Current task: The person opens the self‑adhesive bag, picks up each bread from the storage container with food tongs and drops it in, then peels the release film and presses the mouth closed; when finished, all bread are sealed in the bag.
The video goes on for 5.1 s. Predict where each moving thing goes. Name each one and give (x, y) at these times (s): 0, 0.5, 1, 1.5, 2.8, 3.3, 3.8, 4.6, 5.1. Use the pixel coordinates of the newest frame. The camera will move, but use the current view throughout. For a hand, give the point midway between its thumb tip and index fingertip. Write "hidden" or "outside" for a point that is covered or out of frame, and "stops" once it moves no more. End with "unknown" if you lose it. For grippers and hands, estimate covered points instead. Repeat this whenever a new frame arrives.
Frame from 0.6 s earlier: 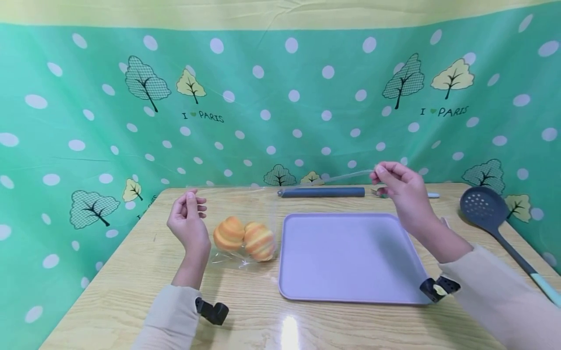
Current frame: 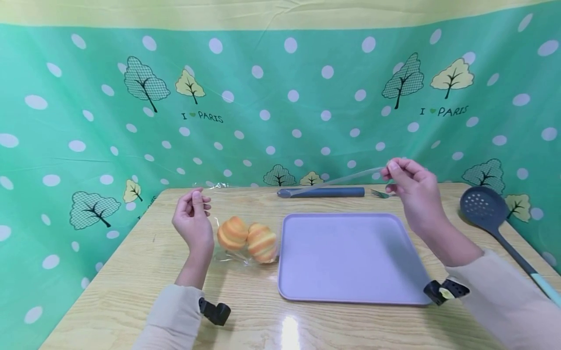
thin clear release film strip: (340, 180) (360, 183) hidden hidden hidden hidden (289, 309) stops
right hand: (385, 164) (391, 154) (360, 196) (313, 253) (244, 303) (248, 303) (247, 278) (274, 186) (262, 198)

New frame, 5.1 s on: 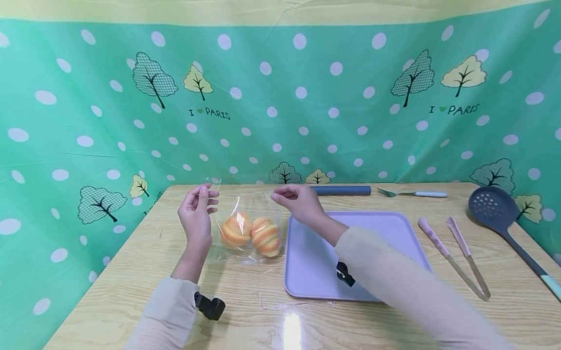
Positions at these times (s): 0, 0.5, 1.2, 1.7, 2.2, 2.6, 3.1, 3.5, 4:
left hand: (203, 186) (202, 187) (208, 193) (205, 198) (186, 190) (185, 187) (191, 190) stops
right hand: (269, 195) (270, 196) (269, 197) (270, 195) (272, 186) (278, 183) stops

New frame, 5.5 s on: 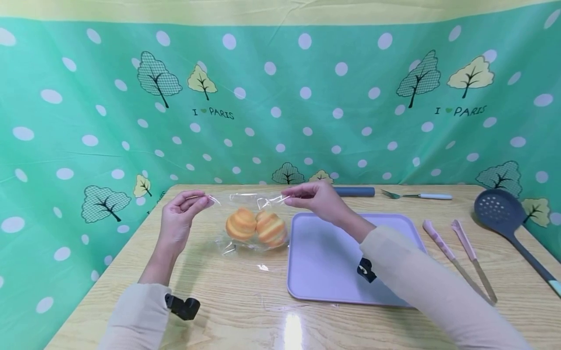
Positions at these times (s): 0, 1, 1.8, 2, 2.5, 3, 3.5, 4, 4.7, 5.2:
clear plastic bag with two breads: (255, 226) (256, 225) (256, 224) (256, 224) (255, 225) (250, 238) (233, 233) (243, 229) (252, 233) (252, 235)
left hand: (200, 197) (204, 192) (215, 186) (221, 185) (225, 183) (219, 179) (198, 177) (199, 181) (203, 194) (203, 202)
right hand: (281, 198) (280, 199) (264, 195) (249, 195) (231, 207) (242, 212) (273, 228) (283, 214) (280, 212) (278, 211)

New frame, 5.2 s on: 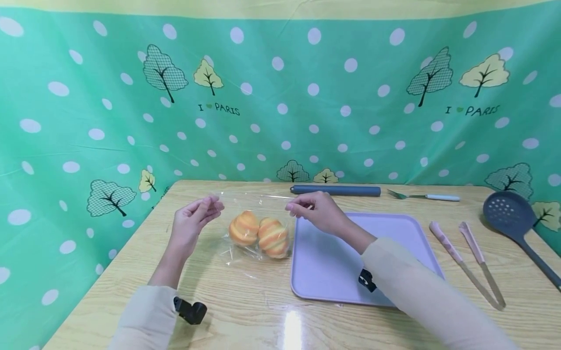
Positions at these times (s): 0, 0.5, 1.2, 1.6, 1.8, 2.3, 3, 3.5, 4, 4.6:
clear plastic bag with two breads: (257, 232) (257, 232) (250, 244) stops
left hand: (208, 199) (207, 200) (200, 195) (207, 202) (210, 201) (218, 203) (233, 226) (232, 243) (233, 244) (227, 242)
right hand: (283, 209) (288, 210) (285, 211) (283, 215) (283, 214) (281, 218) (267, 226) (267, 244) (267, 245) (272, 242)

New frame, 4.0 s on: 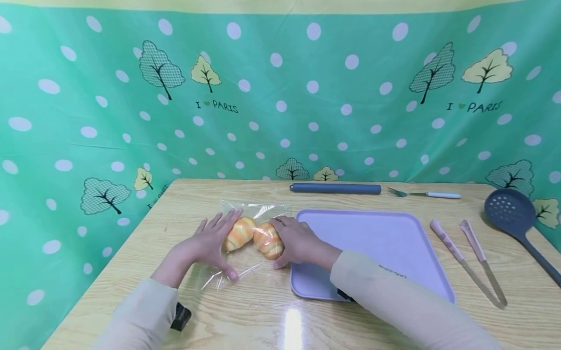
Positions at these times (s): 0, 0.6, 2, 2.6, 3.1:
left hand: (233, 243) (227, 241) (232, 236) (242, 215) (250, 197)
right hand: (267, 244) (272, 241) (266, 243) (301, 203) (373, 185)

